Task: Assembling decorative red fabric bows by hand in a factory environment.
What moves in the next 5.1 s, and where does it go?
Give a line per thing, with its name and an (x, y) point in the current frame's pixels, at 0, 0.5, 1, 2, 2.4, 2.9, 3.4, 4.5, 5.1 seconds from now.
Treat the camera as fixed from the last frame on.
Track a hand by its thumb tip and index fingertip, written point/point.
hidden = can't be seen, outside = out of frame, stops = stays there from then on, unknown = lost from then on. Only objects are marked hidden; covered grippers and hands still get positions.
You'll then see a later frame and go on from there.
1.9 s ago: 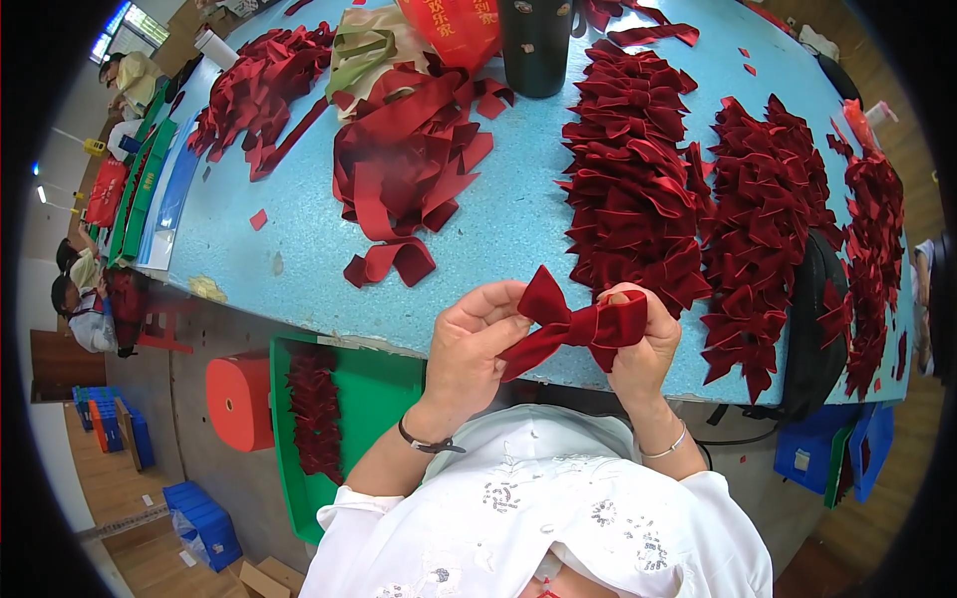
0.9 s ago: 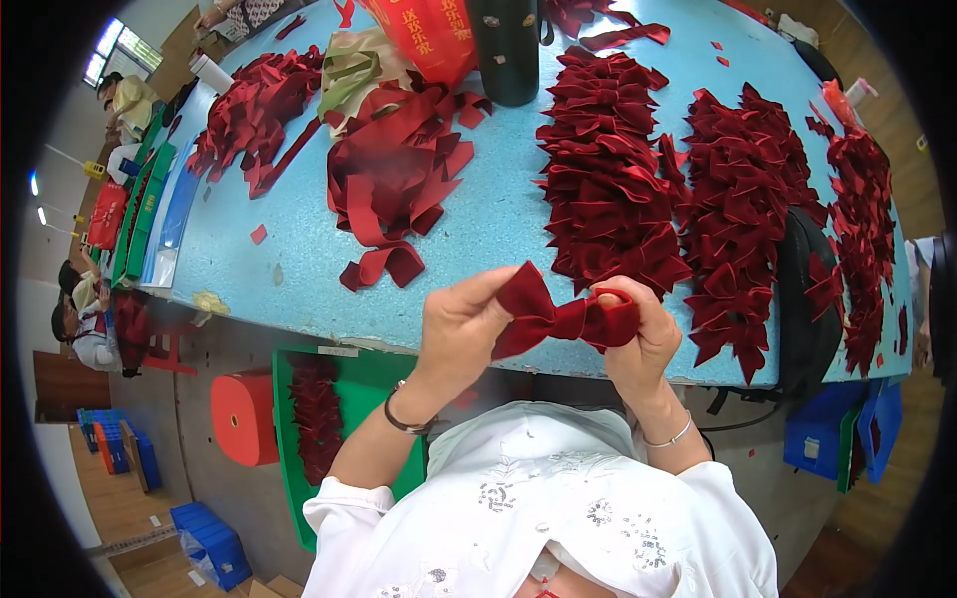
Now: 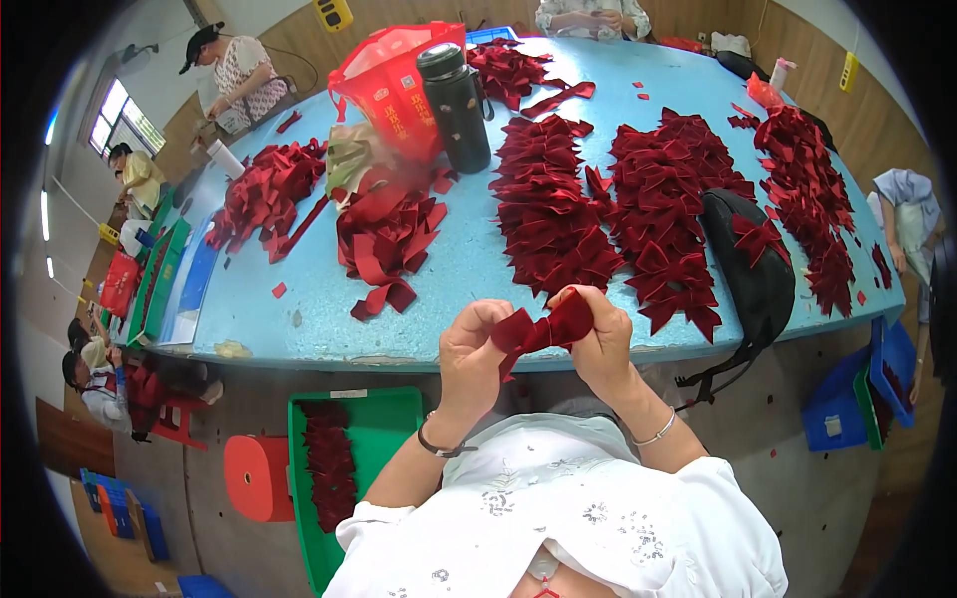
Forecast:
red velvet ribbon bow: (538, 333) (532, 287) (553, 256) (509, 269) (513, 273) (523, 265) stops
left hand: (509, 321)/(509, 310) (510, 267)/(511, 261) (527, 240)/(532, 251) (494, 272)/(498, 267) (492, 271)/(493, 268) (498, 252)/(499, 239) (486, 252)/(487, 250) (489, 249)/(494, 260) (485, 265)/(489, 271)
right hand: (563, 308)/(557, 301) (549, 256)/(547, 255) (575, 234)/(576, 260) (548, 228)/(532, 260) (549, 236)/(535, 264) (556, 228)/(542, 253) (543, 233)/(534, 257) (547, 235)/(537, 262) (555, 234)/(542, 260)

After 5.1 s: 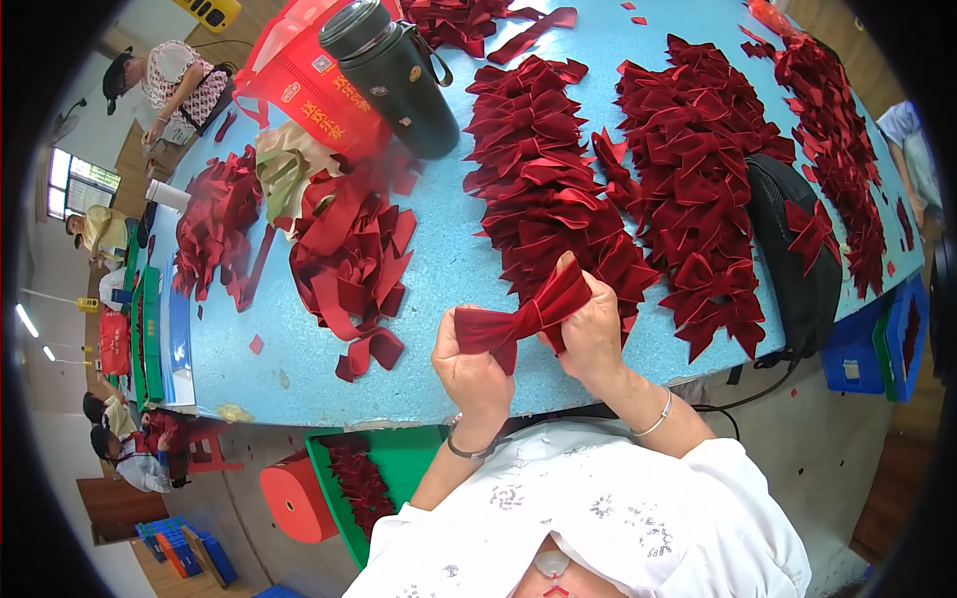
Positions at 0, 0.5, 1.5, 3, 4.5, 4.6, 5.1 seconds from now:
red velvet ribbon bow: (528, 318) (531, 320) (532, 357) (507, 349) (508, 320) stops
left hand: (479, 315)/(486, 321) (473, 315)/(478, 310) (521, 378)/(530, 337) (490, 329)/(508, 323) (468, 311)/(471, 282) (481, 320)/(457, 281) (489, 327)/(478, 287)
right hand: (568, 259)/(553, 297) (567, 260)/(556, 293) (535, 286)/(531, 316) (502, 314)/(502, 292) (514, 339)/(528, 328) (518, 338)/(529, 327) (514, 347)/(527, 330)

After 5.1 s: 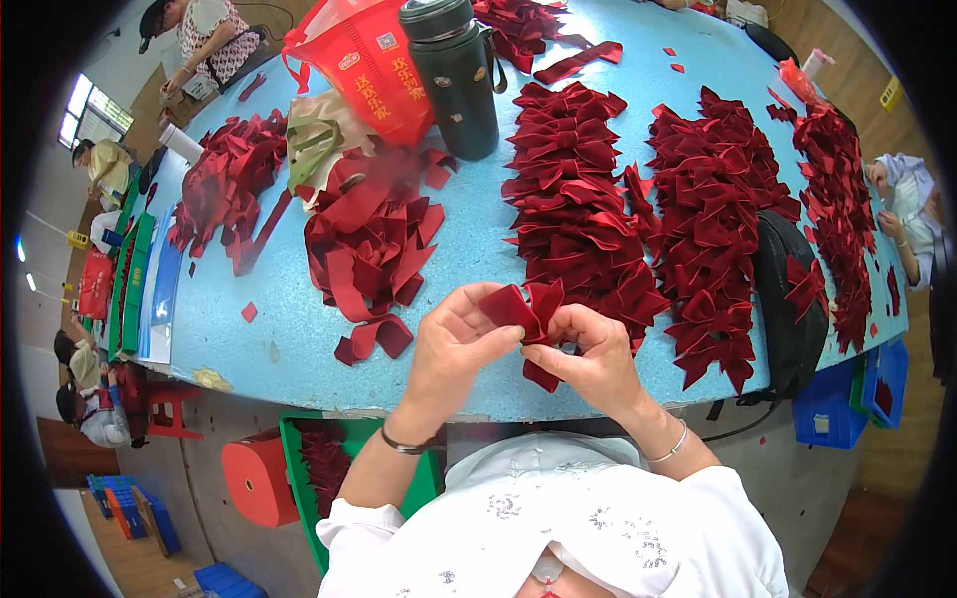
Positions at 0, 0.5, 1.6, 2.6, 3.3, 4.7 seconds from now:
red velvet ribbon bow: (534, 326) (536, 343) (544, 317) (541, 336) (548, 351) (552, 345)
left hand: (517, 329)/(506, 290) (539, 331)/(542, 319) (539, 333)/(545, 305) (539, 343)/(540, 334) (559, 366)/(561, 355) (553, 356)/(555, 333)
right hand: (532, 352)/(546, 338) (528, 367)/(540, 346) (546, 353)/(558, 329) (624, 287)/(617, 286) (575, 337)/(580, 321) (572, 339)/(565, 315)

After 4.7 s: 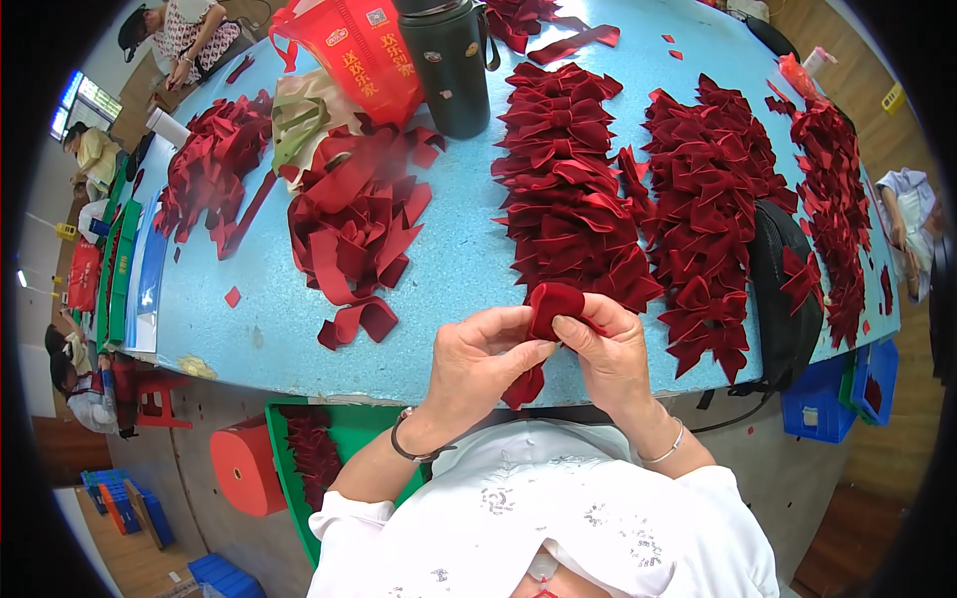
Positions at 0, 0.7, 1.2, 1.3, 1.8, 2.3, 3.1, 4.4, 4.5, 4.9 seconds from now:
red velvet ribbon bow: (543, 329) (536, 339) (545, 358) (545, 355) (540, 359) (531, 380) (539, 375) (509, 318) stops
left hand: (544, 340)/(546, 317) (534, 336)/(538, 320) (544, 356)/(553, 345) (544, 363)/(552, 352) (541, 369)/(548, 356) (539, 362)/(544, 357) (545, 350)/(548, 344) (512, 299)/(513, 289) (510, 297)/(510, 283) (532, 333)/(526, 310)
right hand: (564, 323)/(556, 298) (560, 334)/(560, 305) (565, 330)/(562, 309) (566, 320)/(564, 304) (555, 331)/(555, 325) (550, 335)/(550, 314) (547, 338)/(548, 328) (606, 282)/(609, 270) (563, 341)/(562, 325) (557, 343)/(555, 323)

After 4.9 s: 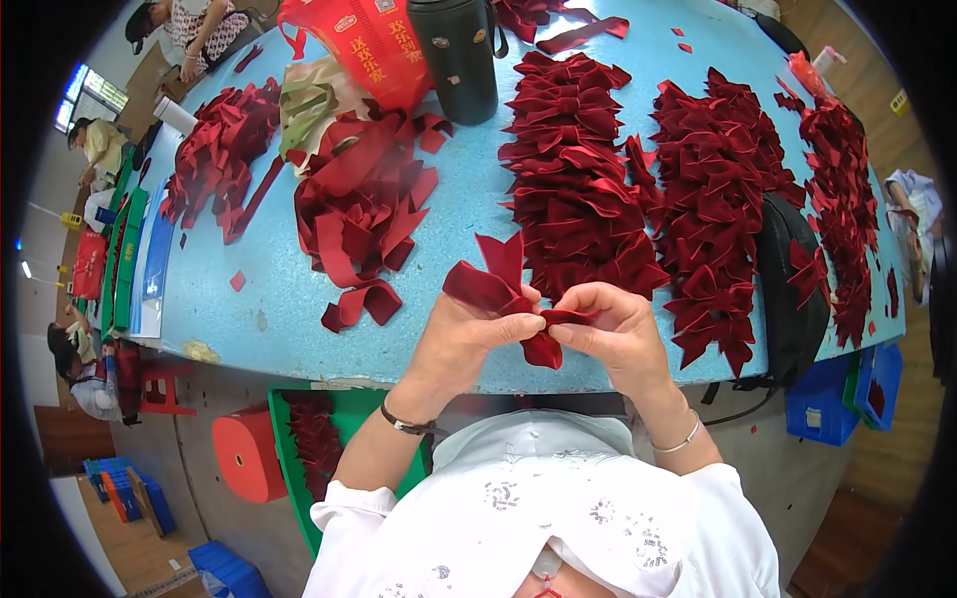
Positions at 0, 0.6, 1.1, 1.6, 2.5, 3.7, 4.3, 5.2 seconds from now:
red velvet ribbon bow: (517, 303) (518, 301) (540, 333) (532, 327) (493, 296) (506, 279) (518, 291) (524, 339)
left hand: (536, 316)/(530, 293) (525, 313)/(515, 287) (551, 346)/(551, 324) (528, 317)/(536, 317) (490, 283)/(497, 298) (495, 271)/(506, 268) (461, 276)/(508, 277) (539, 351)/(539, 345)
right hand: (560, 326)/(558, 306) (583, 278)/(575, 274) (555, 304)/(544, 301) (552, 300)/(549, 284) (624, 306)/(617, 317) (532, 306)/(533, 313) (559, 277)/(580, 315) (545, 329)/(559, 337)

